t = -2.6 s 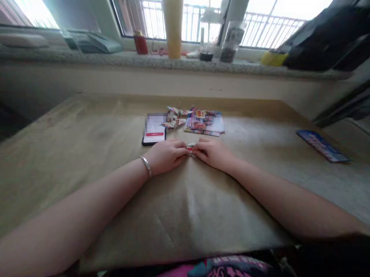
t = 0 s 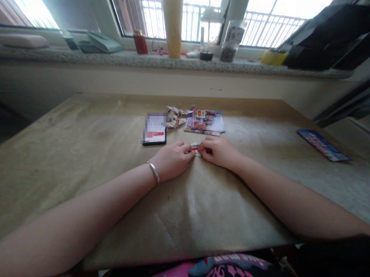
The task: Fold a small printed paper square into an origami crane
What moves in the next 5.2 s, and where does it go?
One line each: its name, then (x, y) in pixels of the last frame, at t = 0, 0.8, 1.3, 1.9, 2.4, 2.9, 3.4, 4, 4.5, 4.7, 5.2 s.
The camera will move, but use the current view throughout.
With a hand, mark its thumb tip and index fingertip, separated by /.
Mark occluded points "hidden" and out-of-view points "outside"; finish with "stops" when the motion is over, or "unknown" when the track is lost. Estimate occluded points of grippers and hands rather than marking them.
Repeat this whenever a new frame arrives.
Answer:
left hand: (188, 160)/(194, 155) (188, 158)/(195, 155) (184, 158)/(192, 156) (180, 157)/(185, 158) (180, 156)/(187, 156) (182, 156)/(190, 152) (187, 157)/(191, 144) (186, 157)/(194, 137) (185, 148)/(188, 148) (185, 148)/(189, 147) (188, 151)/(192, 150)
right hand: (202, 151)/(200, 153) (203, 153)/(199, 155) (208, 153)/(203, 156) (212, 153)/(206, 156) (209, 151)/(205, 152) (201, 152)/(200, 145) (198, 158)/(197, 151) (199, 157)/(194, 141) (197, 156)/(195, 145) (200, 152)/(199, 148) (204, 150)/(203, 152)

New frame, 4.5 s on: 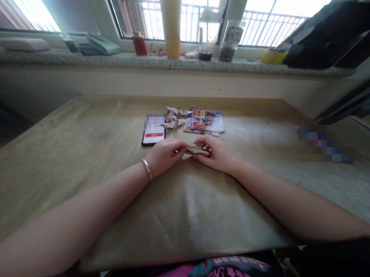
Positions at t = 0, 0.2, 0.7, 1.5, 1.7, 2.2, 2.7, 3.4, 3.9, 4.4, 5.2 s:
left hand: (184, 149)/(188, 149) (184, 149)/(188, 148) (187, 152)/(191, 151) (188, 155)/(192, 153) (186, 155)/(192, 154) (185, 155)/(191, 155) (185, 155)/(189, 153) (185, 156)/(185, 156) (186, 157)/(190, 156) stops
right hand: (197, 157)/(195, 146) (200, 152)/(198, 149) (203, 151)/(202, 153) (196, 158)/(195, 155) (196, 158)/(195, 157) (200, 155)/(198, 156) (199, 157)/(196, 154) (195, 157)/(195, 158) (197, 154)/(196, 156) (195, 151)/(197, 153) (195, 150)/(196, 152)

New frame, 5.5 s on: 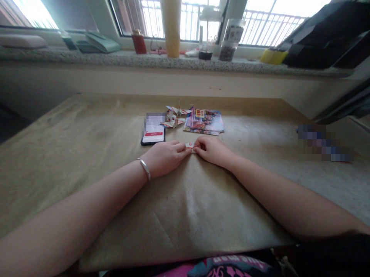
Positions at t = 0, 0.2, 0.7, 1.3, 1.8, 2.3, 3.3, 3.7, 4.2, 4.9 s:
red and white printed folded paper: (190, 147) (190, 147) (191, 147) (192, 147) (193, 147) (193, 147) (194, 147) (194, 147) (193, 148) (196, 153)
right hand: (195, 149)/(197, 151) (196, 149)/(197, 151) (196, 149)/(197, 150) (198, 152)/(195, 153) (199, 153)/(196, 152) (201, 154)/(197, 155) (205, 153)/(201, 155) (208, 154)/(203, 156) (207, 153)/(203, 155) (206, 152)/(196, 150)

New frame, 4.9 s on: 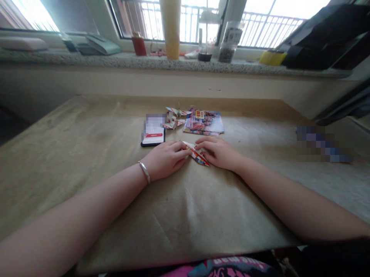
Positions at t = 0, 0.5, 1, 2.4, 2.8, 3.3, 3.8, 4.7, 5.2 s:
left hand: (186, 159)/(194, 155) (186, 158)/(192, 158) (189, 163)/(190, 158) (186, 158)/(182, 159) (185, 157)/(182, 158) (183, 163)/(191, 156) stops
right hand: (205, 153)/(196, 151) (201, 154)/(194, 155) (199, 158)/(190, 155) (194, 160)/(196, 160) (195, 155)/(194, 155) (196, 152)/(196, 155) (197, 154)/(195, 154) (197, 156)/(196, 157) (199, 157)/(195, 158)

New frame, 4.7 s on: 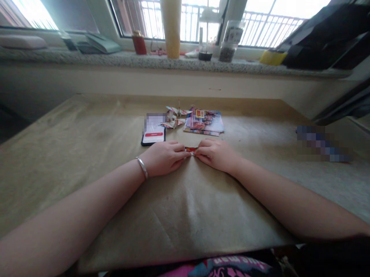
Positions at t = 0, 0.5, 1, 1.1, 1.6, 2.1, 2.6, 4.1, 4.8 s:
left hand: (184, 159)/(191, 156) (182, 159)/(193, 156) (181, 159)/(188, 157) (180, 159)/(187, 157) (177, 156)/(182, 160) (178, 156)/(182, 159) (176, 156)/(181, 159) (181, 159)/(184, 161) (186, 160)/(192, 156)
right hand: (197, 155)/(196, 156) (199, 156)/(195, 157) (200, 156)/(198, 157) (200, 156)/(199, 157) (202, 156)/(200, 158) (205, 155)/(202, 158) (207, 156)/(203, 158) (195, 154)/(196, 156) (195, 153)/(197, 154)

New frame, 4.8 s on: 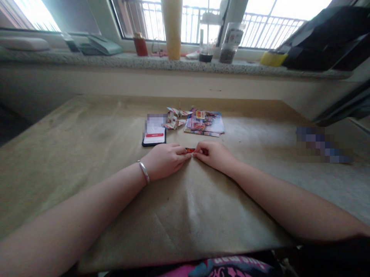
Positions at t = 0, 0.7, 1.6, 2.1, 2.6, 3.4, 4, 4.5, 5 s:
left hand: (186, 160)/(193, 157) (184, 160)/(191, 157) (181, 161)/(189, 159) (180, 160)/(185, 161) (179, 158)/(184, 159) (186, 157)/(191, 154) (187, 150)/(187, 152) stops

